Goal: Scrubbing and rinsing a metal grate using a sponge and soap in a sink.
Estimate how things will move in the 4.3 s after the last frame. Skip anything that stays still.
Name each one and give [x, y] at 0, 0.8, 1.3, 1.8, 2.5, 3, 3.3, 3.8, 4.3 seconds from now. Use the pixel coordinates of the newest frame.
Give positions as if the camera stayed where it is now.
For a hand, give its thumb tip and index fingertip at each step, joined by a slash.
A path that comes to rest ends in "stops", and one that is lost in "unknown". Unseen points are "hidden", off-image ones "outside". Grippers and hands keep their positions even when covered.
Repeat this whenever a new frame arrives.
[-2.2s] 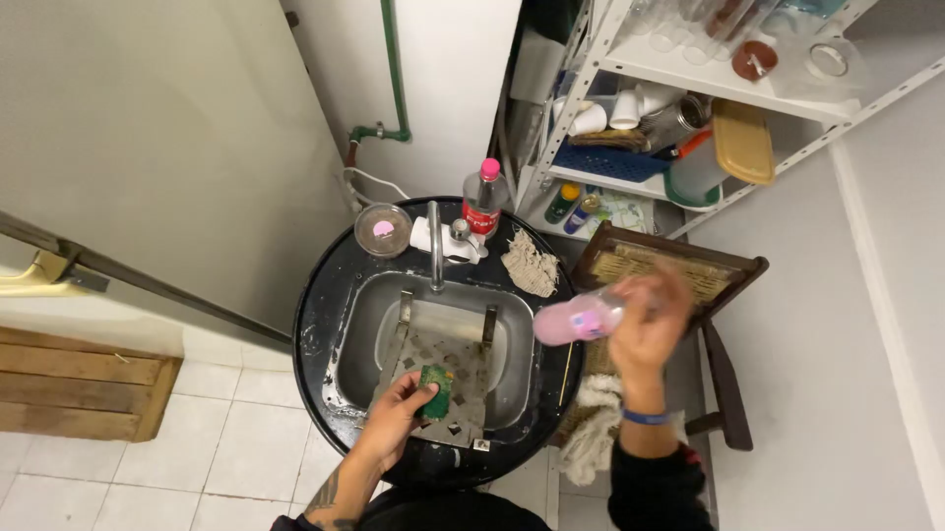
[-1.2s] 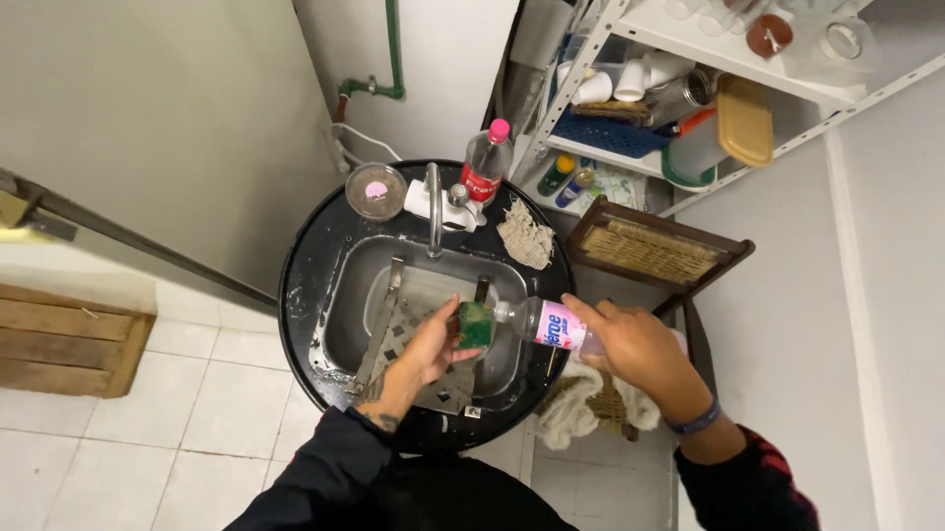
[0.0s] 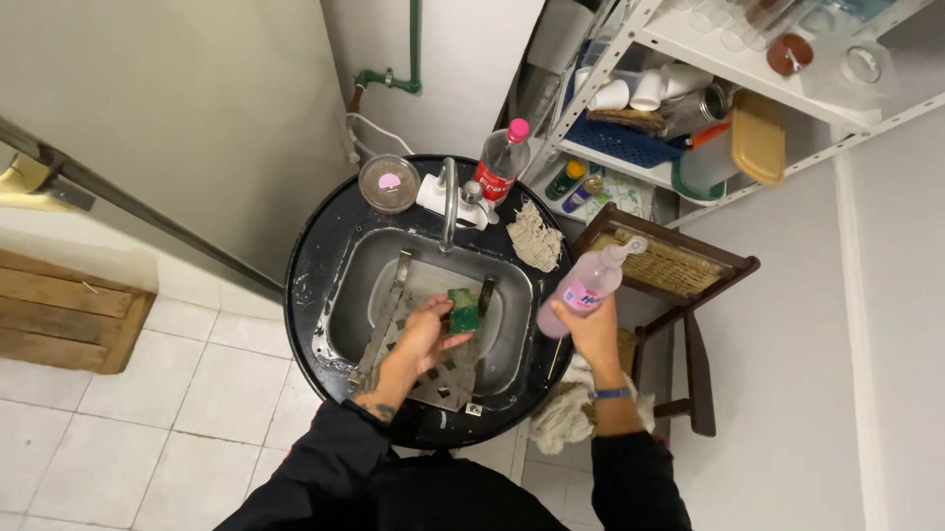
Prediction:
green and yellow sponge: [464, 310] [442, 272] [443, 273] [443, 271] [446, 274] [448, 269] [447, 272] [452, 272] [444, 276]
chrome faucet handle: [483, 204] [483, 204] [467, 198] [466, 199] [463, 208] [465, 209] [468, 208] [471, 202] [475, 201]
left hand: [449, 301]/[454, 296] [427, 258]/[428, 254] [429, 256]/[432, 253] [429, 260]/[433, 258] [434, 262]/[438, 258] [429, 249]/[434, 248] [430, 256]/[430, 255] [444, 263]/[450, 262] [441, 270]/[447, 248]
right hand: [545, 305]/[587, 274] [501, 213]/[506, 222] [462, 211]/[459, 217] [469, 214]/[466, 216] [465, 225]/[459, 213] [463, 228]/[460, 214] [463, 227]/[458, 209] [463, 233]/[459, 226] [471, 233]/[474, 230]

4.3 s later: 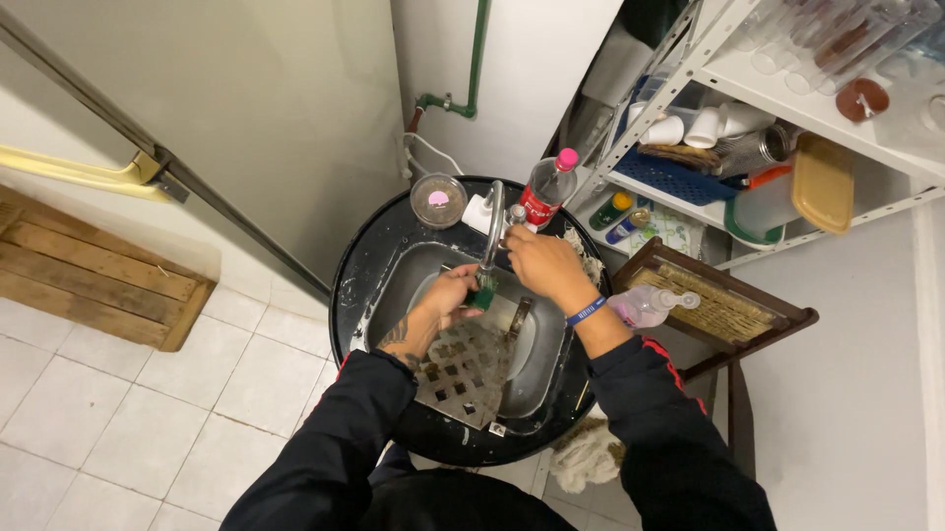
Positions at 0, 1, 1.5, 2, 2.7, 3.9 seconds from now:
green and yellow sponge: [480, 294] [530, 328] [522, 331] [533, 340] hidden [429, 417]
left hand: [478, 288]/[485, 267] [429, 343]/[427, 327] [484, 332]/[481, 320] [386, 357]/[369, 362] [403, 405]/[395, 393] [412, 423]/[408, 405]
right hand: [511, 255]/[514, 252] [515, 323]/[519, 327] [520, 338]/[518, 313] [519, 338]/[527, 338] [425, 333]/[425, 336] [438, 419]/[434, 418]

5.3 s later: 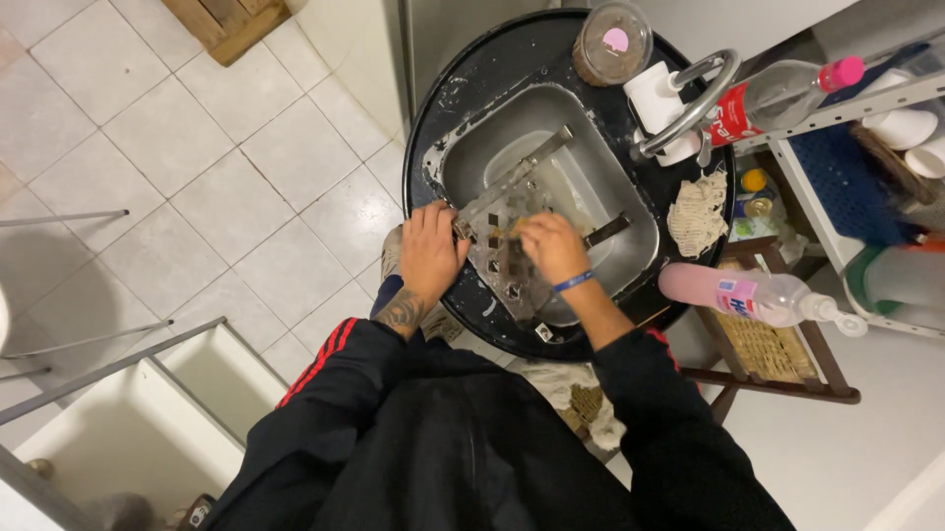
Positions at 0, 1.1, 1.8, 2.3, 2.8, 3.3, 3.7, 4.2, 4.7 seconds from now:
green and yellow sponge: [515, 232] [501, 219] [512, 250] [533, 291] [550, 282] [525, 310] [560, 276] [560, 239] [539, 245]
right hand: [523, 236]/[518, 232] [506, 224]/[501, 215] [514, 261]/[510, 256] [532, 293]/[522, 285] [556, 286]/[547, 281] [537, 312]/[523, 317] [561, 272]/[557, 269] [563, 239]/[561, 233] [540, 250]/[535, 247]

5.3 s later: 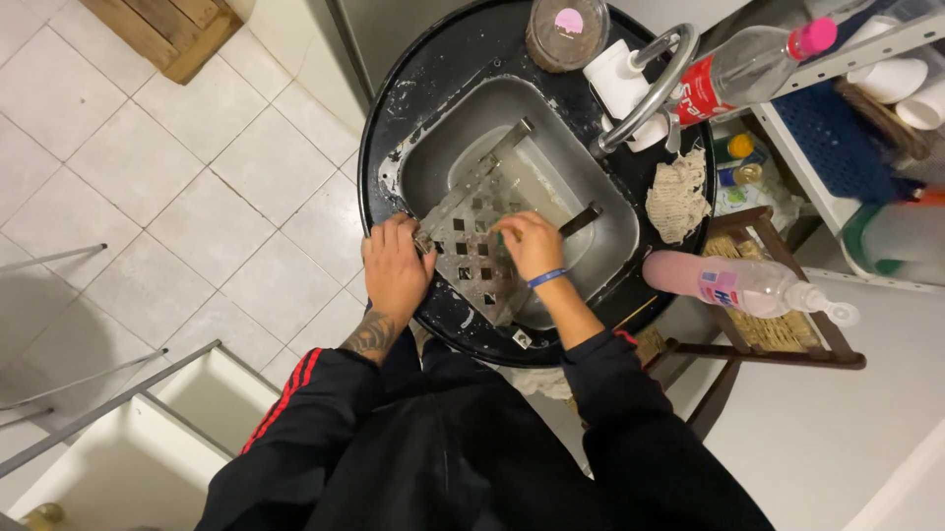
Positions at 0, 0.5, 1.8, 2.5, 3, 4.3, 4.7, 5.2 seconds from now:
green and yellow sponge: [498, 236] [485, 192] [477, 264] [450, 232] [421, 229] [422, 226] [481, 177] [472, 201]
perforated metal grate: [481, 240] [479, 246] [481, 237] [483, 245] [490, 229] [497, 222] [481, 241] [481, 245]
left hand: [436, 244]/[417, 226] [436, 242]/[416, 227] [434, 239]/[416, 227] [431, 239]/[416, 226] [429, 236]/[412, 224] [457, 269]/[414, 209] stops
right hand: [502, 231]/[498, 225] [488, 192]/[485, 185] [473, 263]/[467, 258] [452, 220]/[444, 218] [430, 236]/[419, 231] [453, 252]/[433, 243] [487, 194]/[477, 161] [475, 220]/[463, 188]

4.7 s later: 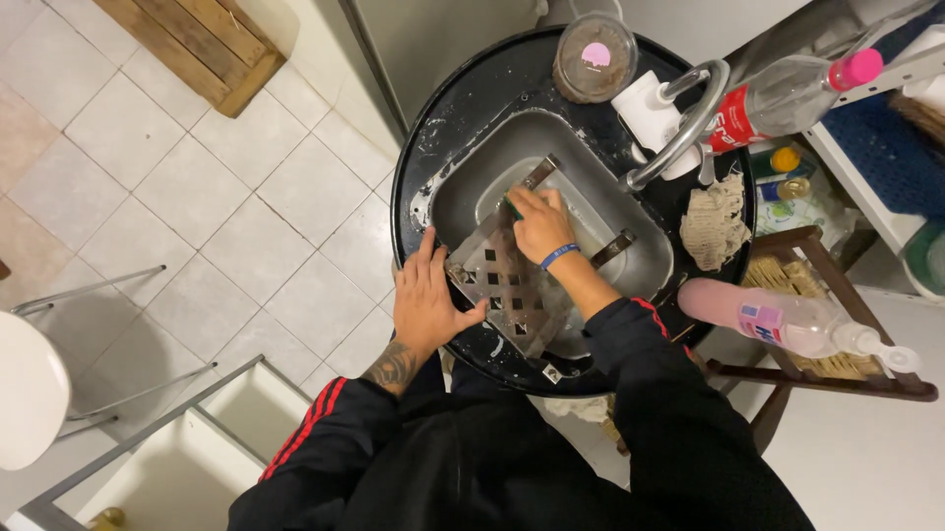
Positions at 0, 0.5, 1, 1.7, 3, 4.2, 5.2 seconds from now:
green and yellow sponge: [511, 207] [502, 232] [515, 236] [545, 237] [525, 227] [559, 262] [554, 321]
right hand: [517, 223]/[507, 192] [505, 250]/[492, 218] [527, 243]/[507, 227] [551, 233]/[539, 224] [527, 230]/[518, 224] [562, 260]/[559, 255] [555, 333]/[552, 313]

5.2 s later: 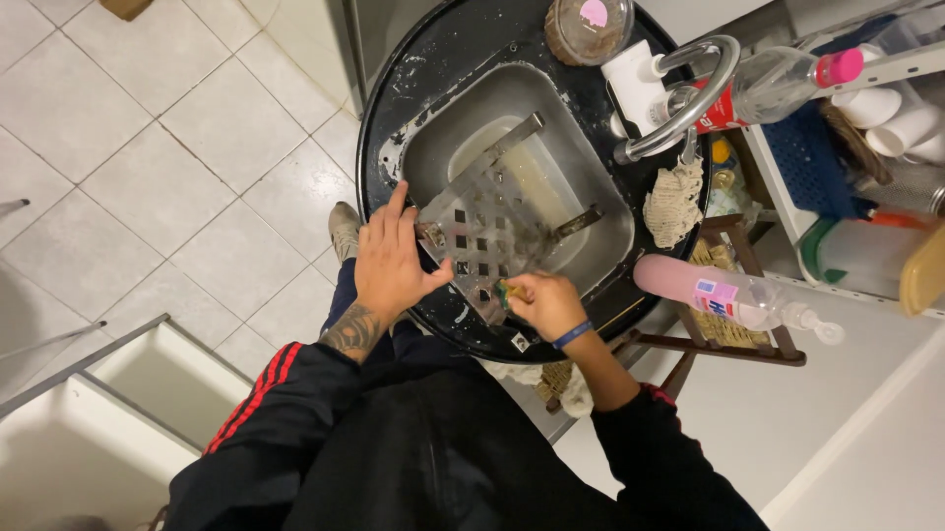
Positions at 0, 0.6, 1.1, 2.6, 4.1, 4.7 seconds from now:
green and yellow sponge: [509, 292] [529, 262] [535, 246] [531, 243] [496, 302] [479, 295]
right hand: [509, 304]/[508, 284] [531, 263]/[531, 256] [537, 246]/[534, 241] [537, 242]/[531, 240] [500, 310]/[496, 309] [478, 303]/[474, 299]

